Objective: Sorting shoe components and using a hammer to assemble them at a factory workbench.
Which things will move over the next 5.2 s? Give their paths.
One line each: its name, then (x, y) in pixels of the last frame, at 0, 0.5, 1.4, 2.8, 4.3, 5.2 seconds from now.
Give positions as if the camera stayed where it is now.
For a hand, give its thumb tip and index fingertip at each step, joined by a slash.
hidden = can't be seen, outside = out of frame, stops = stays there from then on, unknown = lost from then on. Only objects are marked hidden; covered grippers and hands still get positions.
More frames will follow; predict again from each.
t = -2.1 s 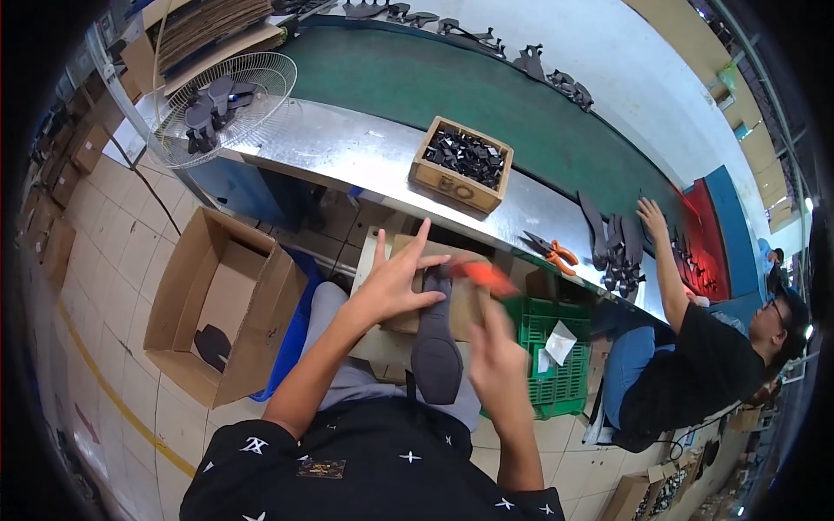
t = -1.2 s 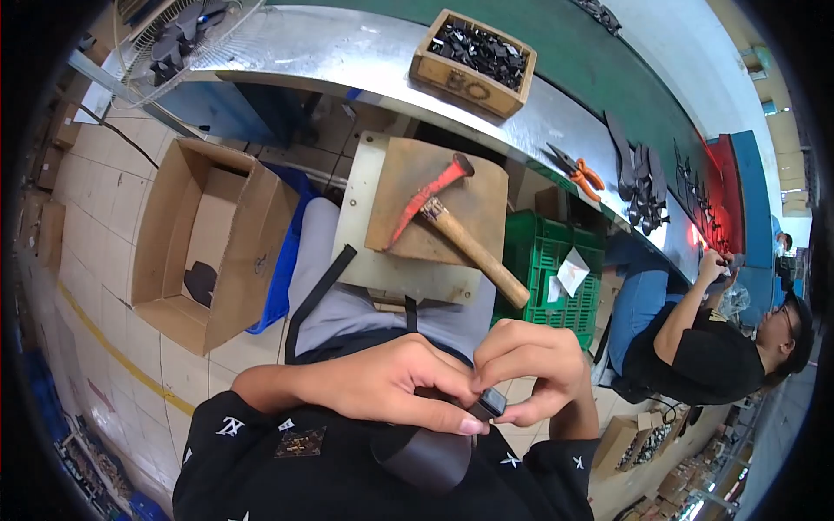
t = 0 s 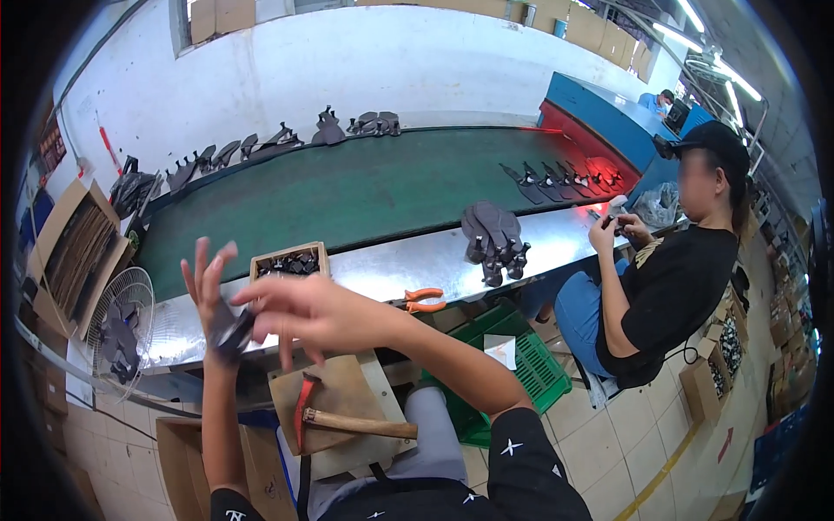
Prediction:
red-headed hammer with wooden handle: (339, 422) (339, 422) (388, 420) (383, 415) (349, 400) (369, 390)
dark gray heeled shoe sole: hidden (484, 222) (289, 475) (290, 416) (350, 444) (359, 445)
small black heel tip with pin: hidden hidden hidden (337, 435) (327, 390) (332, 392)
left hand: (246, 288)/(211, 260) (113, 322)/(89, 297) (291, 415)/(250, 373) (327, 443)/(331, 434) (331, 399)/(325, 385) (334, 406)/(328, 386)
right hand: (279, 306)/(265, 288) (467, 234)/(472, 232) (413, 438)/(424, 418) (341, 439)/(341, 423) (360, 430)/(353, 400) (374, 411)/(364, 381)

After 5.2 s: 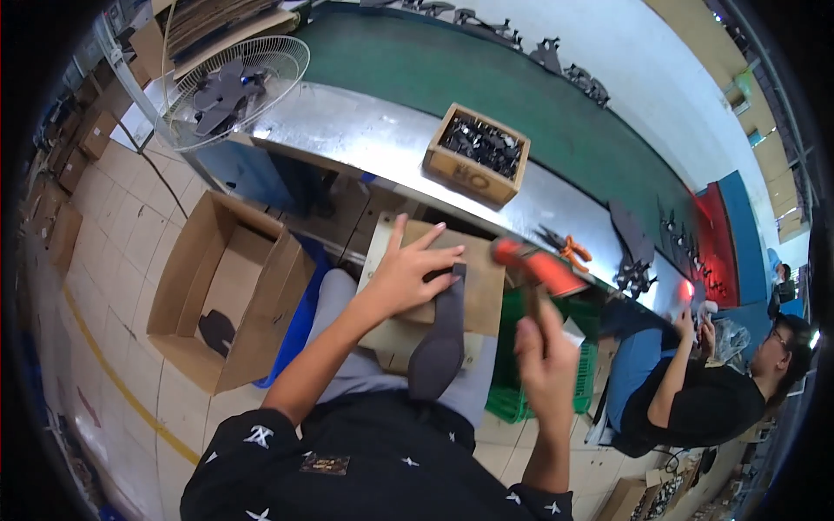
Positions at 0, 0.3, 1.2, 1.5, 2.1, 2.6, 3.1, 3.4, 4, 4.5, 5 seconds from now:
red-headed hammer with wooden handle: (533, 294) (473, 278) (471, 306) (471, 306) (471, 306) (471, 306) (471, 306) (471, 306) (549, 365) (547, 370) (602, 329)
dark gray heeled shoe sole: (442, 336) (445, 420) (433, 474) (337, 261) (242, 92) stops
dark gray heeled shoe sole: hidden hidden hidden hidden (643, 224) (631, 221) (651, 186) (483, 388) (455, 305) (473, 323) (473, 323)
small black heel tip with pin: (459, 270) (472, 363) (472, 423) hidden hidden hidden hidden hidden hidden hidden hidden
left hand: (450, 284)/(458, 262) (464, 385)/(451, 377) (462, 438)/(464, 466) (299, 170)/(319, 183) (276, 117)/(251, 85) (350, 176)/(345, 141) (399, 188)/(398, 157) (484, 289)/(507, 225) (478, 247)/(468, 217) (442, 133)/(441, 129) (524, 244)/(518, 246)
right hand: (524, 318)/(533, 283) (483, 308)/(491, 268) (497, 414)/(445, 413) (598, 282)/(592, 272) (644, 227)/(646, 236) (633, 249)/(641, 252) (648, 206)/(649, 201) (510, 286)/(510, 267) (530, 388)/(536, 391) (515, 372)/(511, 382) (549, 332)/(556, 297)

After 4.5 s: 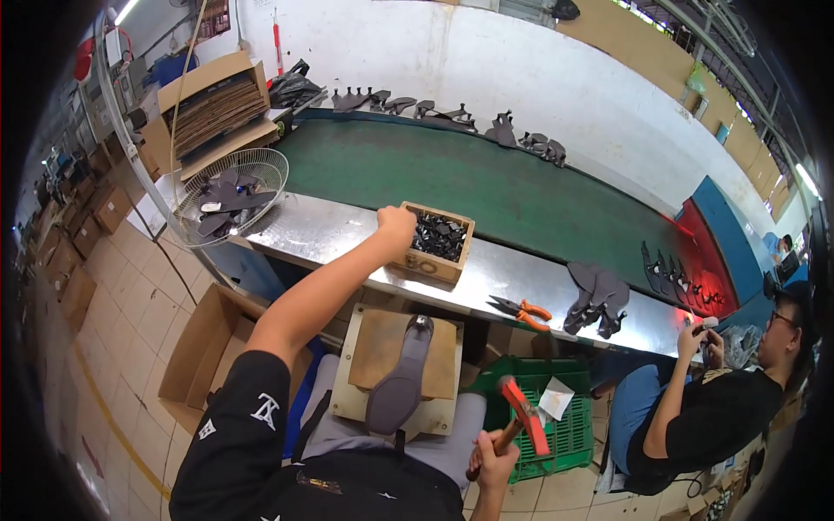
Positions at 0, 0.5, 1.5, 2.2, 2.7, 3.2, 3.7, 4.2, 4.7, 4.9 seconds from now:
red-headed hammer with wooden handle: (512, 429) (525, 377) (460, 307) (418, 330) (437, 346) (437, 345) (494, 358) (410, 352) (404, 363) (404, 363)
dark gray heeled shoe sole: (403, 376) (403, 376) (404, 389) (407, 400) (406, 398) (406, 396) (410, 396) (398, 467) outside outside
small black heel tip with pin: hidden (440, 314) (430, 326) hidden hidden (411, 336) (411, 336) (397, 410) (409, 482) (418, 511)
left hand: (401, 231)/(402, 228) (426, 314)/(427, 317) (424, 342)/(424, 328) (413, 349)/(407, 331) (408, 346)/(411, 333) (408, 355)/(401, 310) (405, 361)/(394, 307) (391, 425)/(383, 426) (388, 487)/(399, 503) (385, 519)/outside
right hand: (482, 433)/(481, 443) (475, 387)/(483, 357) (437, 332)/(436, 327) (425, 346)/(418, 330) (442, 388)/(451, 351) (442, 389)/(452, 352) (454, 389)/(458, 363) (430, 375)/(431, 345) (407, 500)/(406, 471) outside/(410, 491)

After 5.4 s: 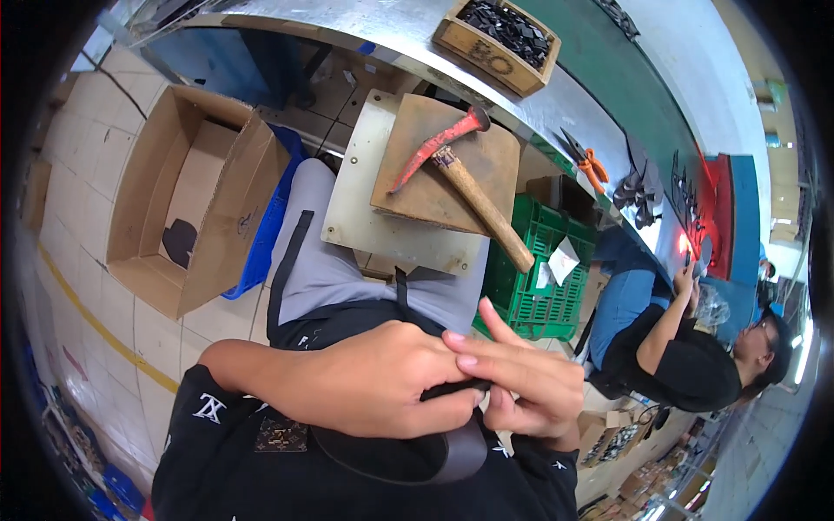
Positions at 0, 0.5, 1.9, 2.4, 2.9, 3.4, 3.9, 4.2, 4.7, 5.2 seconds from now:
red-headed hammer with wooden handle: (465, 184) (465, 184) (606, 382) (529, 439) (546, 415) (582, 388) (585, 296) (617, 237) (564, 175) (492, 140)
dark gray heeled shoe sole: (424, 449) (386, 401) (550, 296) (566, 285) stops
dark gray heeled shoe sole: hidden hidden hidden (646, 191) (757, 187) (466, 213) (468, 208) (468, 208) (445, 211) (441, 230)
small black heel tip with pin: hidden hidden hidden hidden hidden hidden hidden (566, 97) (517, 155) hidden
left hand: (468, 409)/(473, 394) (449, 363)/(441, 367) (611, 265)/(622, 249) (631, 173)/(623, 160) (711, 85)/(717, 82) (478, 104)/(487, 66) (507, 41)/(505, 35) (554, 99)/(556, 40) (477, 155)/(471, 99) (466, 157)/(466, 141)
right hand: (486, 379)/(463, 347) (469, 349)/(446, 316) (577, 388)/(571, 385) (518, 426)/(510, 430) (537, 390)/(527, 393) (572, 356)/(555, 362) (567, 269)/(556, 283) (593, 217)/(579, 207) (521, 172)/(527, 155) (484, 156)/(489, 136)

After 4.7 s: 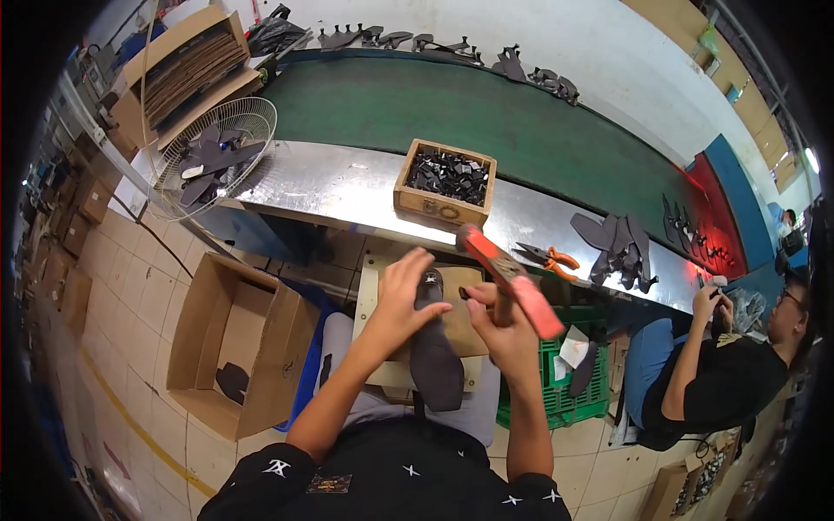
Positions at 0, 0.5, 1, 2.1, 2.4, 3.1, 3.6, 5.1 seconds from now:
red-headed hammer with wooden handle: (506, 294) (453, 285) (445, 302) (532, 311) (517, 301) (448, 333) stops
dark gray heeled shoe sole: (434, 345) (439, 358) (441, 365) (446, 353) (447, 356) (435, 509) outside (239, 156)
small black heel tip with pin: (464, 293) hidden hidden (438, 288) (439, 293) (458, 447) hidden hidden
left hand: (444, 298)/(425, 257) (440, 300)/(438, 286) (436, 304)/(439, 282) (440, 314)/(406, 238) (436, 315)/(437, 296) (453, 463)/(463, 487) (461, 490)/(485, 479) (198, 167)/(184, 152)
right hand: (469, 306)/(474, 289) (447, 298)/(447, 281) (455, 307)/(447, 291) (500, 345)/(506, 316) (495, 328)/(498, 304) (486, 439)/(436, 443) (458, 479)/(439, 464) (655, 228)/(651, 236)

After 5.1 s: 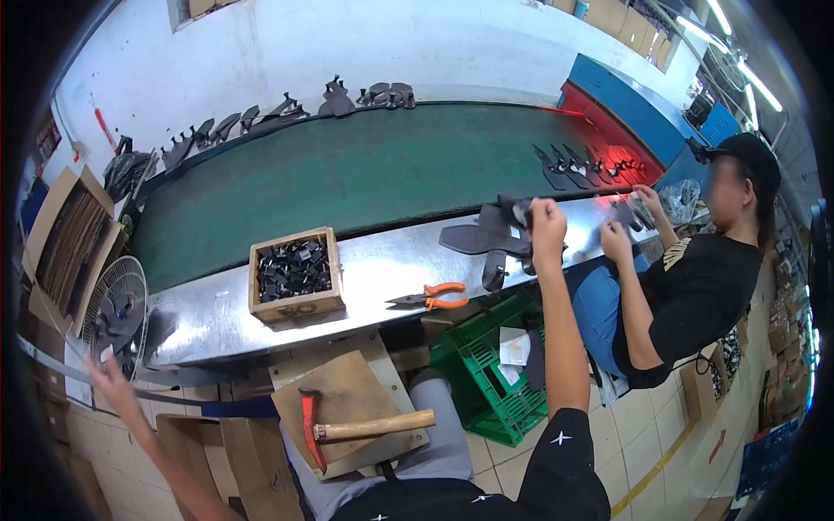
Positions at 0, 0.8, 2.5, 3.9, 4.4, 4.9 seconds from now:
red-headed hammer with wooden handle: (353, 430) (410, 433) hidden (382, 432) (339, 353) (321, 401)
dark gray heeled shoe sole: (515, 212) (309, 499) (336, 501) (336, 501) (329, 451) (347, 469)
small black heel tip with pin: hidden hidden (362, 449) (347, 449) (313, 377) hidden
left hand: (77, 372)/(60, 367) (300, 442)/(251, 406) (354, 453)/(364, 436) (338, 458)/(327, 446) (318, 389)/(311, 372) (316, 407)/(306, 391)
right hand: (515, 193)/(514, 202) (449, 430)/(442, 423) unknown

